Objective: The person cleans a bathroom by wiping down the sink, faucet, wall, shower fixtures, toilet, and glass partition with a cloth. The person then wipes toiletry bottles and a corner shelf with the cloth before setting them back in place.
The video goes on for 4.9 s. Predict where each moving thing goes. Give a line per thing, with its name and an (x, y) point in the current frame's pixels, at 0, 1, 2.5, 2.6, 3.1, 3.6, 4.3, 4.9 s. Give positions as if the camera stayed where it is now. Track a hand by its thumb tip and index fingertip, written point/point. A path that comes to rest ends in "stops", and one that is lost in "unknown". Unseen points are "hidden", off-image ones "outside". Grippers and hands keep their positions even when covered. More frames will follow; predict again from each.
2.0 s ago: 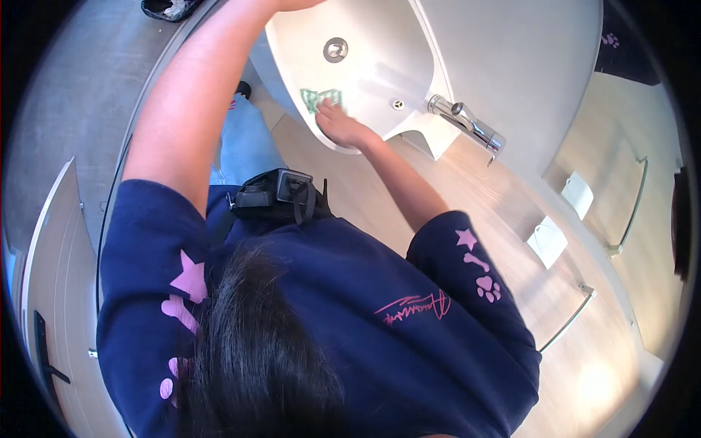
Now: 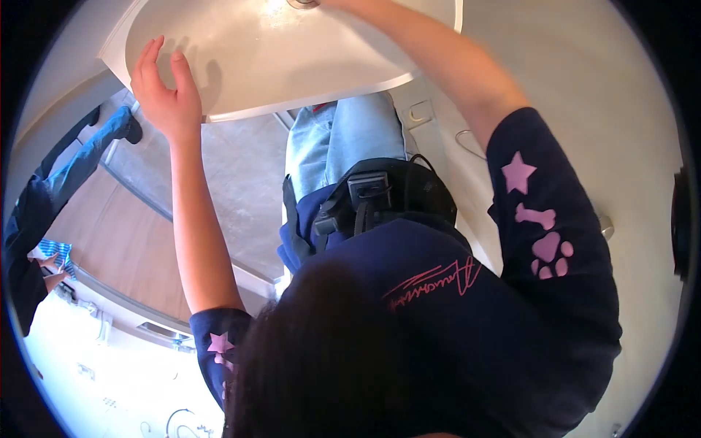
green and white striped cloth: hidden (219, 52) (154, 9) outside (270, 108) (155, 126) (251, 60) (247, 21)
left hand: (179, 51)/(164, 38) (120, 172)/(112, 168) (325, 156)/(322, 165) (325, 157)/(323, 165) (331, 158)/(331, 165) (312, 166)/(309, 174) (324, 156)/(322, 165) (326, 156)/(323, 165)
right hand: outside (205, 53)/(201, 48) outside/(169, 13) outside (240, 103)/(248, 95) (139, 123)/(147, 123) (248, 64)/(242, 56) (233, 22)/(236, 12)

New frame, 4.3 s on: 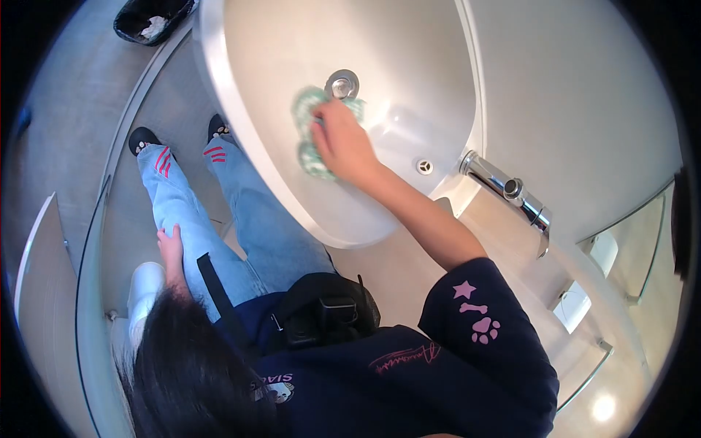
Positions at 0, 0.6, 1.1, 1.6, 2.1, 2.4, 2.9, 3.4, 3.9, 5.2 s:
green and white striped cloth: (320, 128) (354, 101) (343, 103) (335, 113) (336, 54) (350, 63) (372, 80) (392, 95) (283, 15) hidden
left hand: (175, 224)/(161, 228) (175, 225)/(161, 228) (168, 221)/(152, 224) (164, 219)/(148, 222) (171, 223)/(156, 226) (173, 223)/(158, 226) (169, 220)/(155, 223) (170, 220)/(155, 222) (163, 221)/(150, 222) (154, 223)/(145, 224)
right hand: (315, 125)/(319, 114) (354, 87)/(362, 86) (349, 86)/(355, 90) (343, 85)/(352, 90) (338, 52)/(345, 47) (282, 122)/(286, 121) (253, 40)/(255, 44) (382, 98)/(386, 85) outside (290, 80)/(283, 91)

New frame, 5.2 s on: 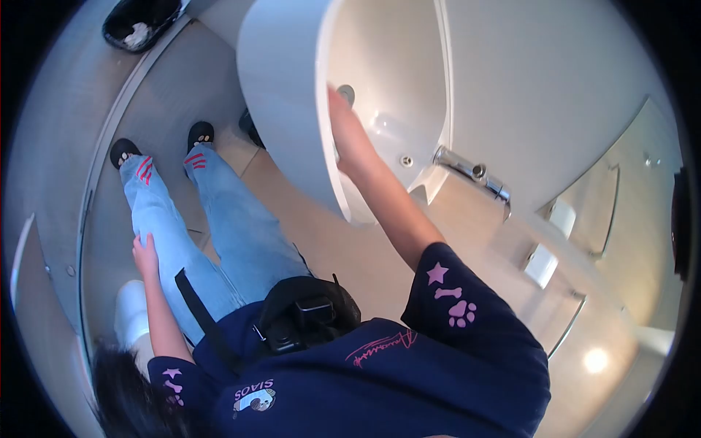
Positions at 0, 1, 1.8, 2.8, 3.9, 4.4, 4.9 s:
green and white striped cloth: hidden (417, 173) hidden (505, 186) (458, 167) (461, 128) (480, 128)
left hand: (148, 233)/(137, 235) (102, 131)/(90, 112) (475, 167)/(489, 154) (506, 147)/(492, 123) (521, 143)/(503, 134) (503, 81)/(474, 80) (475, 61)/(460, 58)
right hand: (318, 93)/(306, 101) (429, 169)/(426, 162) (513, 192)/(514, 166) (491, 168)/(494, 164) (476, 173)/(477, 159) (503, 121)/(495, 109) (482, 145)/(482, 133)

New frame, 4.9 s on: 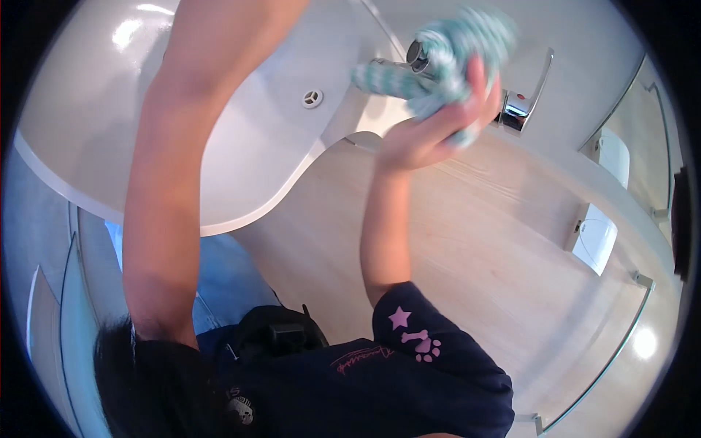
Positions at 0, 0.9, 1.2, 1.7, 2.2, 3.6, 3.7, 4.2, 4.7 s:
green and white striped cloth: (449, 66) (478, 118) (542, 125) (489, 138) (504, 136) (390, 121) (407, 119) (141, 328) (76, 264)
left hand: outside (474, 82)/(533, 91) (452, 81)/(513, 81) (435, 66)/(505, 51) (457, 94)/(529, 72) unknown
right hand: (458, 100)/(458, 73) (499, 128)/(494, 90) (526, 116)/(522, 86) (491, 141)/(490, 123) (422, 115)/(439, 110) (413, 112)/(418, 105) (422, 113)/(427, 108) (157, 336)/(159, 307) (143, 237)/(146, 192)

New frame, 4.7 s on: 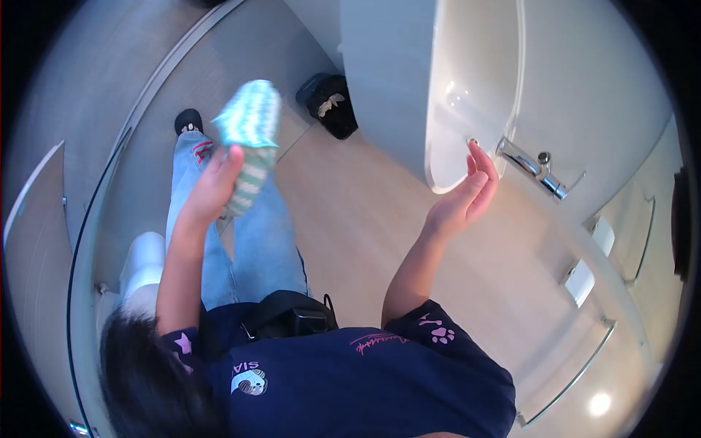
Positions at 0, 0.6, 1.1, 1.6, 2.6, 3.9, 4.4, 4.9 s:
green and white striped cloth: (249, 137) outside (334, 12) (331, 27) outside (359, 216) (367, 179) (362, 215)
left hand: (242, 149)/(264, 138) (389, 7)/outside (368, 23)/outside (359, 60)/(361, 41) outside (363, 220)/(371, 209) (361, 171)/(366, 168) (372, 207)/(386, 212)
right hand: (475, 170)/(474, 150) (465, 148)/(461, 135) (466, 150)/(457, 138) (460, 147)/(449, 134) (458, 146)/(441, 138) (344, 238)/(344, 222) (378, 191)/(372, 181) (378, 219)/(378, 220)

